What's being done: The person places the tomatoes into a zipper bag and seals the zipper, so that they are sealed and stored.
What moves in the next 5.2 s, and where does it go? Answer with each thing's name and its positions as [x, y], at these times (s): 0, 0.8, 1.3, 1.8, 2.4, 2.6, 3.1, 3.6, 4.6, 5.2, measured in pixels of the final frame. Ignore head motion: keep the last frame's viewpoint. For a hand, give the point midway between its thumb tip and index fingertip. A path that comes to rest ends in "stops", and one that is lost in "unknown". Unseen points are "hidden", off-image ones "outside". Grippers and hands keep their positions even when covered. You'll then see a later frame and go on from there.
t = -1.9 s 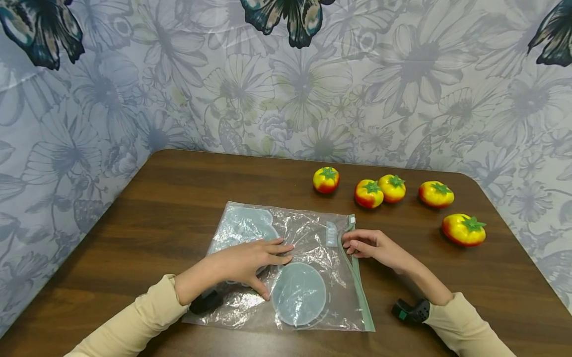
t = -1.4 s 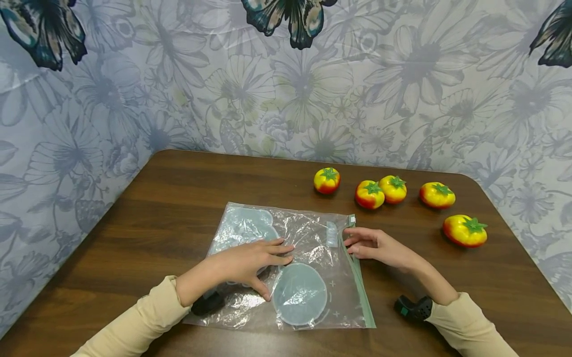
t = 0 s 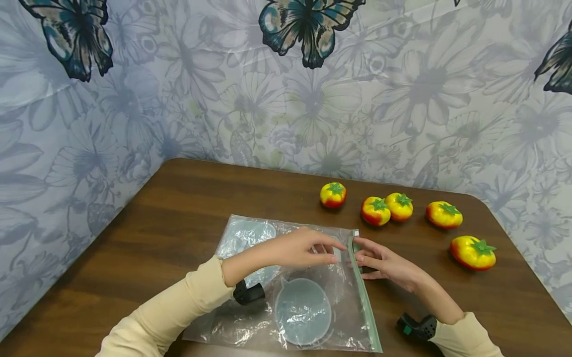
clear zipper bag with green seal: [287, 284] [287, 283] [286, 282] [286, 278] [285, 275] [284, 274] [282, 271] stops
left hand: [343, 258] [368, 271] [366, 273] [353, 256] [336, 256] [332, 253] [327, 247] [330, 253] [328, 246] [329, 247]

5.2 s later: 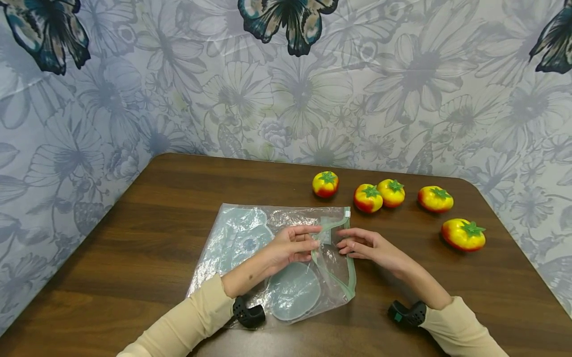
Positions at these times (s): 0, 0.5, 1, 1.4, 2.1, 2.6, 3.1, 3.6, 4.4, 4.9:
yellow and red tomato: [463, 235] [463, 235] [463, 235] [463, 235] [463, 235] [460, 237] [455, 234] [431, 225] [385, 226] [358, 235]
right hand: [344, 241] [354, 236] [451, 203] [490, 213] [477, 227] [466, 233] [461, 234] [438, 224] [389, 225] [361, 233]

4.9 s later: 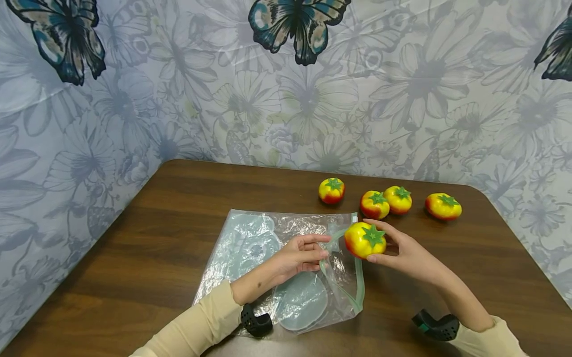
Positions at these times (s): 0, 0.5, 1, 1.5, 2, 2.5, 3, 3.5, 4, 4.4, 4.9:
yellow and red tomato: [365, 241] [357, 248] [349, 251] [346, 252] [346, 252] [343, 250] [340, 250] [336, 247] [332, 249] [329, 249] [322, 253]
left hand: [329, 249] [329, 247] [329, 246] [329, 245] [328, 243] [327, 242] [327, 240] [327, 236] stops
right hand: [368, 240] [358, 246] [351, 251] [347, 252] [359, 253] [353, 252] [351, 250] [346, 249] [345, 251] [340, 254] [338, 257]

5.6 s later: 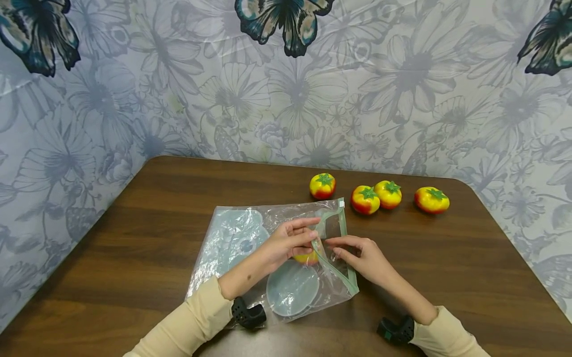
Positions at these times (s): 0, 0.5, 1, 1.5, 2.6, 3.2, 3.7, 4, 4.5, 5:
yellow and red tomato: [365, 199] [365, 199] [365, 199] [365, 199] [359, 199] [358, 199] [359, 201] [360, 203] [359, 213] [359, 216]
right hand: [332, 248] [349, 232] [377, 207] [380, 193] [364, 197] [361, 198] [362, 200] [364, 202] [363, 211] [361, 215]

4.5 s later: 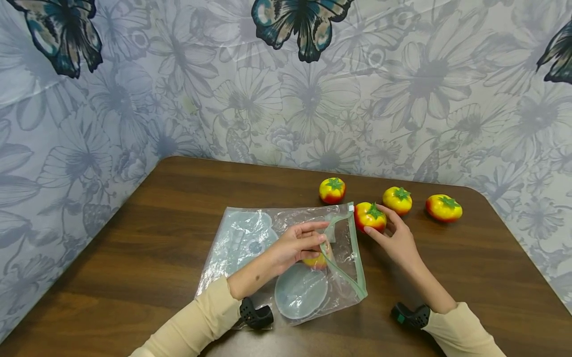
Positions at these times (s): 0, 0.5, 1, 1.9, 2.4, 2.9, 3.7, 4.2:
yellow and red tomato: [370, 218] [369, 221] [372, 224] [372, 234] [357, 245] [351, 249] stops
right hand: [373, 217] [372, 221] [376, 225] [376, 234] [362, 245] [354, 250] [348, 252] [346, 249]

